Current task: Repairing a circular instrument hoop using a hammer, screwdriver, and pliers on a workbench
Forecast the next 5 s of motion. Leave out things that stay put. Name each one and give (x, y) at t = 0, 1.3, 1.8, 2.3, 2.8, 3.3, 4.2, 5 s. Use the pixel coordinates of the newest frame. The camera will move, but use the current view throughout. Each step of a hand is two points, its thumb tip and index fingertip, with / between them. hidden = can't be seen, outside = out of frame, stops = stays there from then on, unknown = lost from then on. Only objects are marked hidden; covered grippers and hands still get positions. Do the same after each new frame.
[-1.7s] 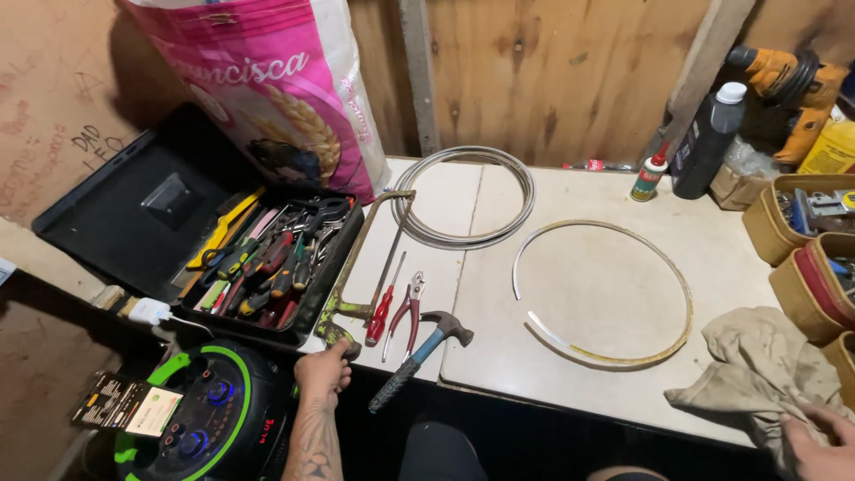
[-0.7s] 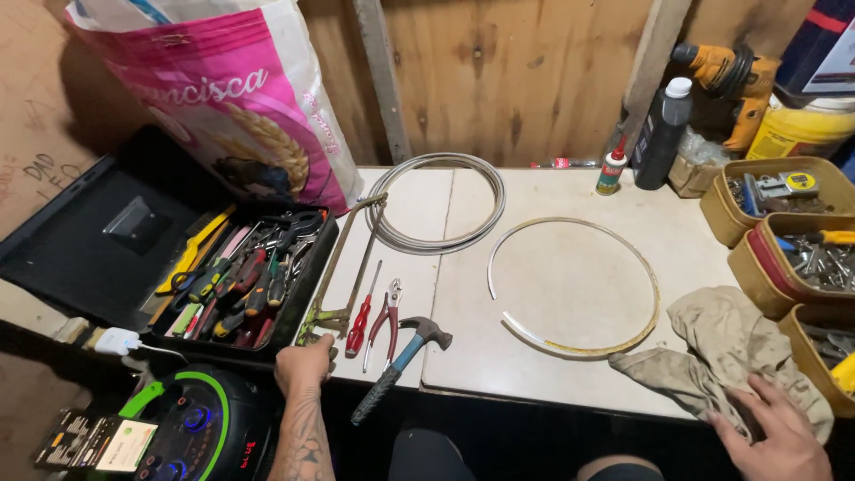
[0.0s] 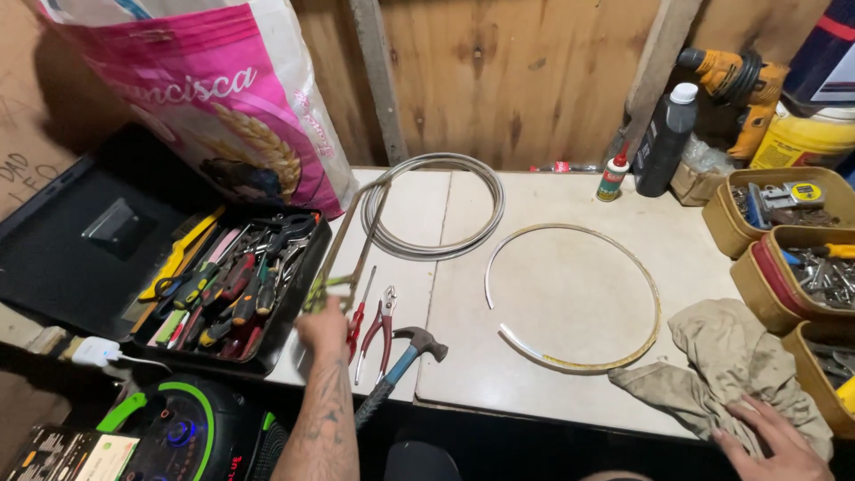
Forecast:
rusty hacksaw with green handle: (349, 244) (364, 228) stops
red-handled screwdriver: (359, 314) (381, 310) (444, 326) (446, 324) (442, 327) (376, 328) (328, 325) (453, 480)
red-handled pliers: (379, 326) (389, 325) (453, 337) (453, 339) (451, 335) (393, 324) (346, 325) (346, 325)
claw hammer with blue handle: (395, 373) (409, 364) (487, 369) (488, 371) (482, 381) (414, 362) (359, 369) (359, 369)
beige cloth rag: (728, 371) (745, 361) (564, 216) (386, 306) (261, 455) (639, 246) (727, 360) (727, 360)
left hand: (336, 299)/(325, 313) (415, 352)/(384, 322) (486, 373)/(450, 340) (387, 386)/(401, 365) (488, 386)/(447, 339) (427, 362)/(393, 337) (323, 351)/(319, 339) outside
right hand: (719, 432)/(731, 403) (704, 349)/(704, 327) (568, 237)/(577, 202) (359, 351)/(362, 353) (279, 419)/(252, 411) (684, 262)/(690, 232) (628, 384)/(633, 359) outside

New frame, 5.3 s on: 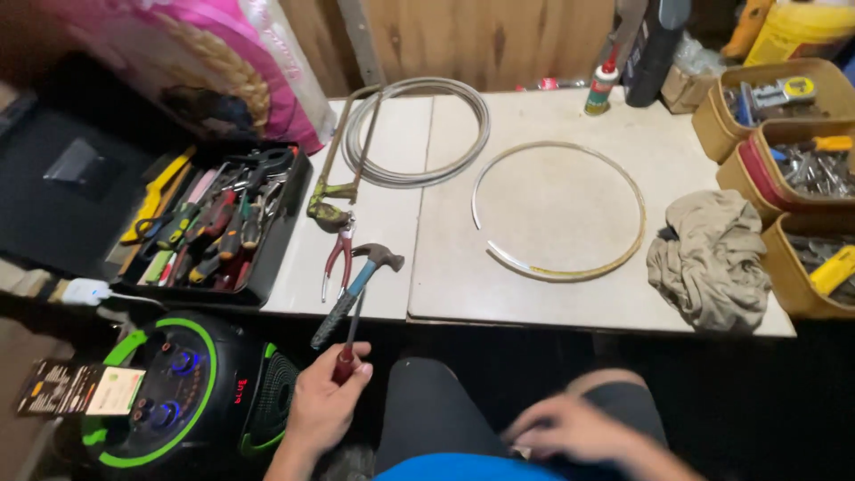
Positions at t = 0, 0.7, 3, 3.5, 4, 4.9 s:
red-handled screwdriver: (350, 342) (311, 437) (401, 257) stops
beige cloth rag: (711, 259) (711, 259) hidden hidden (487, 375) (810, 224)
left hand: (366, 366)/(367, 361) (328, 467)/(316, 443) unknown
right hand: (523, 438)/(514, 433) (493, 371)/(505, 374) outside/(441, 451) (458, 380)/(465, 352) (632, 400)/(622, 361) outside

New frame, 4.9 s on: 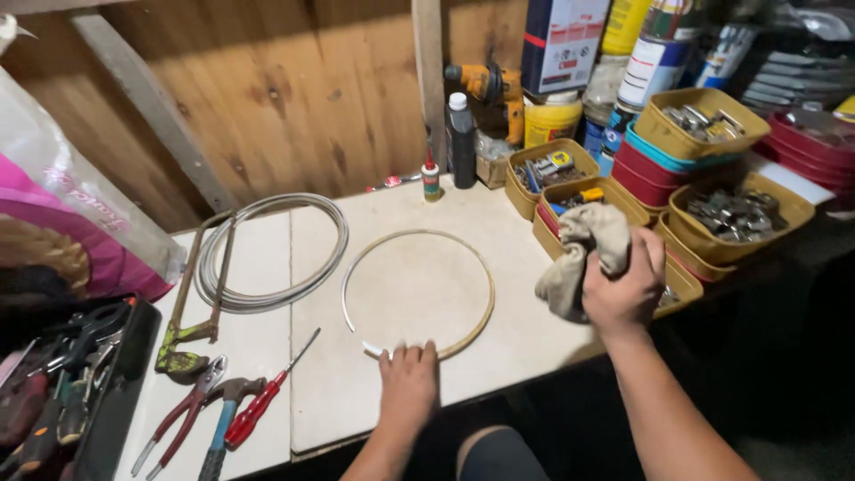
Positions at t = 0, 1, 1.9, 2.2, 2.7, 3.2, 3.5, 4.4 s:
beige cloth rag: (585, 257) hidden (551, 279) (544, 282) stops
open gold and silver metal hoop: (418, 294) (374, 190) (400, 315) (402, 315) (403, 310) stops
left hand: (429, 371)/(432, 348) (298, 294)/(308, 272) (398, 392)/(399, 372) (331, 403)/(330, 387) (387, 397)/(391, 385) (384, 396)/(388, 384) (385, 397)/(389, 386) (273, 400)/(268, 381)

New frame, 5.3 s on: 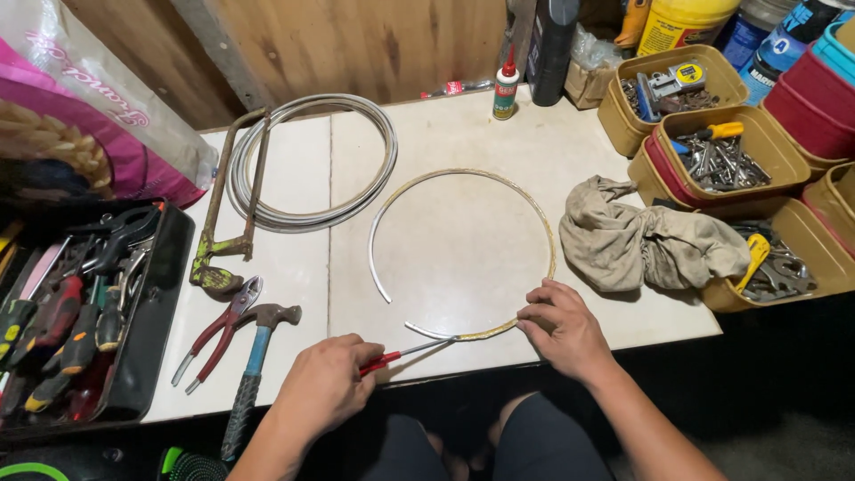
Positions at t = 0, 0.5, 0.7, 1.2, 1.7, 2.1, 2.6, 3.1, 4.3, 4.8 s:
red-handled screwdriver: (390, 358) (402, 346) (403, 348) (418, 363) (417, 373) (417, 374) (428, 380) (430, 380) (385, 371) (371, 354)
open gold and silver metal hoop: (461, 254) (462, 254) (462, 254) (460, 257) (459, 254) (456, 255) (456, 256) (452, 259) (479, 252) (472, 254)
left hand: (383, 373)/(378, 364) (378, 365)/(390, 360) (402, 368)/(391, 357) (406, 384)/(407, 369) (402, 399)/(412, 370) (404, 400)/(412, 378) (399, 419)/(425, 376) (407, 415)/(424, 375) (372, 403)/(375, 382) (355, 381)/(363, 363)
right hand: (520, 322)/(520, 316) (519, 324)/(520, 315) (519, 323)/(519, 316) (514, 324)/(512, 319) (500, 330)/(498, 326) (498, 330)/(498, 327) (499, 331)/(500, 327) (502, 331)/(502, 328) (483, 338)/(479, 330) (449, 341)/(452, 340)

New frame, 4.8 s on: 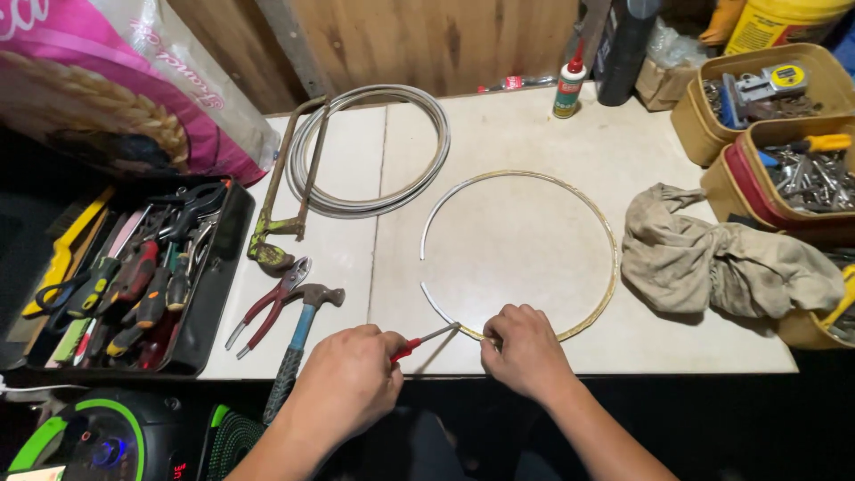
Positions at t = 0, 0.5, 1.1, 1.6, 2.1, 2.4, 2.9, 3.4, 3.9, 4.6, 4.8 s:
red-handled screwdriver: (410, 345) (409, 345) (410, 350) (399, 334) (406, 337) (411, 342) (423, 367) (424, 371) (395, 387) (369, 371) (429, 397)
open gold and silver metal hoop: (520, 257) (519, 255) (519, 257) (517, 257) (515, 257) (514, 259) (515, 257) (515, 250) (546, 242) (540, 241) (534, 243)
left hand: (392, 370)/(401, 353) (393, 367)/(397, 355) (404, 362)/(394, 361) (385, 351)/(385, 345) (393, 349)/(394, 341) (392, 359)/(398, 346) (408, 401)/(408, 366) (414, 405)/(412, 371) (389, 426)/(381, 391) (378, 432)/(355, 388) (415, 437)/(406, 395)
right hand: (488, 342)/(490, 340) (484, 338)/(479, 335) (481, 338)/(482, 336) (480, 341)/(480, 331) (479, 341)/(479, 332) (480, 342)/(481, 336) (553, 288)/(562, 298) (611, 251)/(618, 254) (662, 265)/(651, 275) (648, 244)/(659, 227) (646, 245)/(648, 233)

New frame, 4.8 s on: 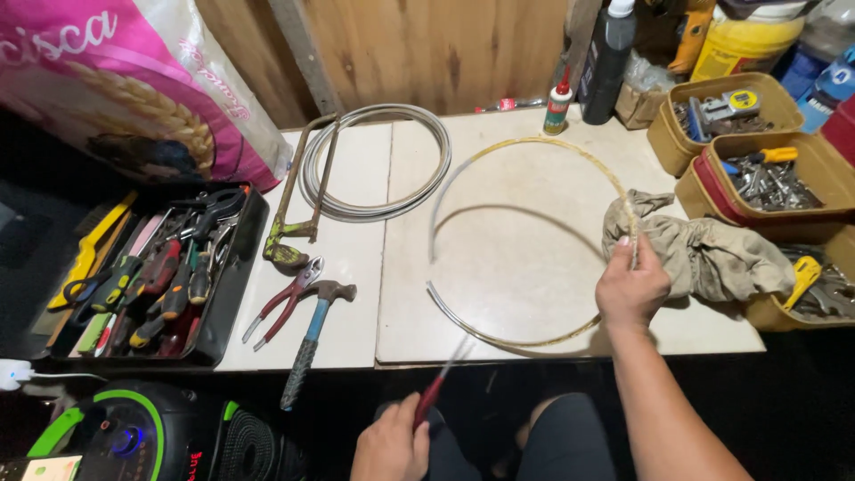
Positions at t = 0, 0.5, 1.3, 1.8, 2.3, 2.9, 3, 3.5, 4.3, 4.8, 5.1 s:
red-handled screwdriver: (438, 382) (430, 371) (373, 354) (408, 363) (412, 373) (374, 360) (372, 348) (388, 266) (457, 288) stops
open gold and silver metal hoop: (532, 240) (530, 240) (528, 242) (527, 246) (524, 246) (520, 258) (520, 254) (518, 257) (513, 249) stops
left hand: (426, 419)/(417, 381) (423, 417)/(413, 389) (389, 400)/(369, 367) (410, 405)/(397, 370) (417, 414)/(404, 399) (381, 396)/(370, 375) (382, 383)/(370, 364) (408, 289)/(393, 290) (447, 307)/(439, 290) stops
right hand: (630, 239)/(631, 229) (625, 240)/(633, 231) (622, 240)/(630, 230) (620, 240)/(627, 231) (619, 239)/(624, 231) (584, 269)/(596, 251) (582, 275)/(588, 259) (613, 272)/(616, 265) (607, 265)/(609, 257) (598, 261)/(605, 264) (598, 261)/(603, 265)

